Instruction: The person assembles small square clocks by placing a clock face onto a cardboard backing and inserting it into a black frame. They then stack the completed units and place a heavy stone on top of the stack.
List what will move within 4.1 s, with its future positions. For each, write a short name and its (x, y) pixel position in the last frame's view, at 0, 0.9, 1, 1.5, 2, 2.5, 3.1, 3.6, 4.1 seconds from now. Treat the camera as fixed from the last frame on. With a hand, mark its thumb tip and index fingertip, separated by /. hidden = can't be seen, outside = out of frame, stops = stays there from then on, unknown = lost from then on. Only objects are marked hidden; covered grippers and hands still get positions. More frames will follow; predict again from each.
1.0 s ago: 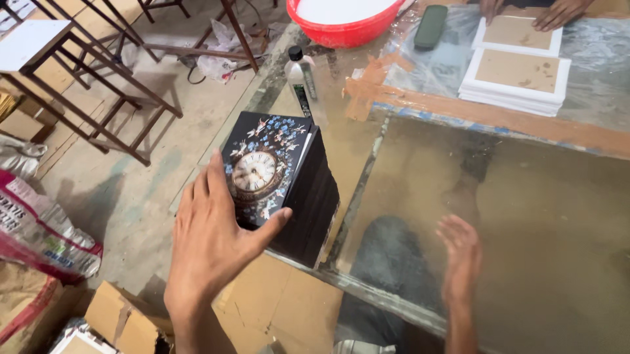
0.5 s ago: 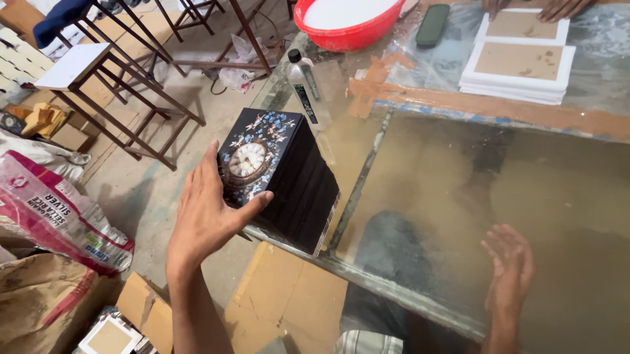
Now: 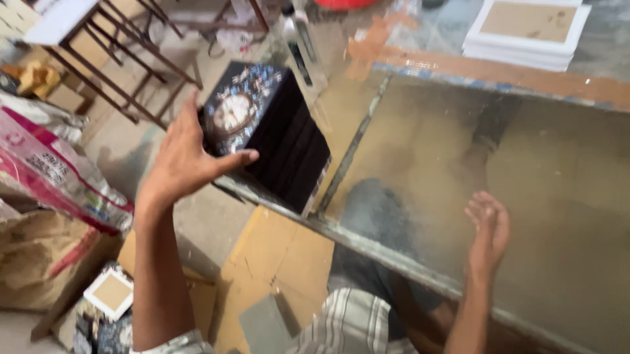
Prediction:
small grey rectangular stone slab: (266, 325) (269, 318) (269, 319) (258, 308) (164, 273) (184, 183) (246, 113) hidden hidden
left hand: (254, 157)/(192, 86) (297, 327)/(248, 329) (298, 325)/(247, 330) (279, 319)/(240, 323) (183, 294)/(175, 272) (193, 135)/(153, 96) (242, 117)/(198, 74) (196, 166)/(149, 164) (294, 331)/(248, 333)
right hand: (491, 209)/(483, 198) (473, 250)/(486, 240) (480, 265)/(495, 255) (460, 274)/(469, 268) (437, 271)/(444, 263) (445, 281)/(448, 274) (441, 281)/(441, 278) (440, 280)/(441, 278) (444, 309)/(445, 302)

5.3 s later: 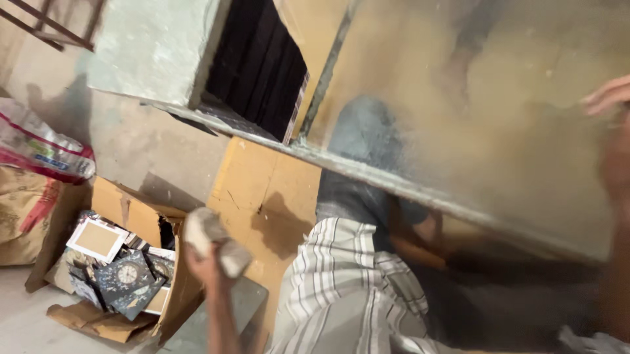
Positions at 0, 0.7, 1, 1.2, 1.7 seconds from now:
rough beige stone block: (217, 242) outside outside outside outside
left hand: (217, 240)/(191, 238) outside outside outside outside
right hand: (618, 87)/(587, 108) (558, 132)/(542, 134) (554, 131)/(536, 128) (549, 127)/(530, 124) (513, 137)/(494, 132)

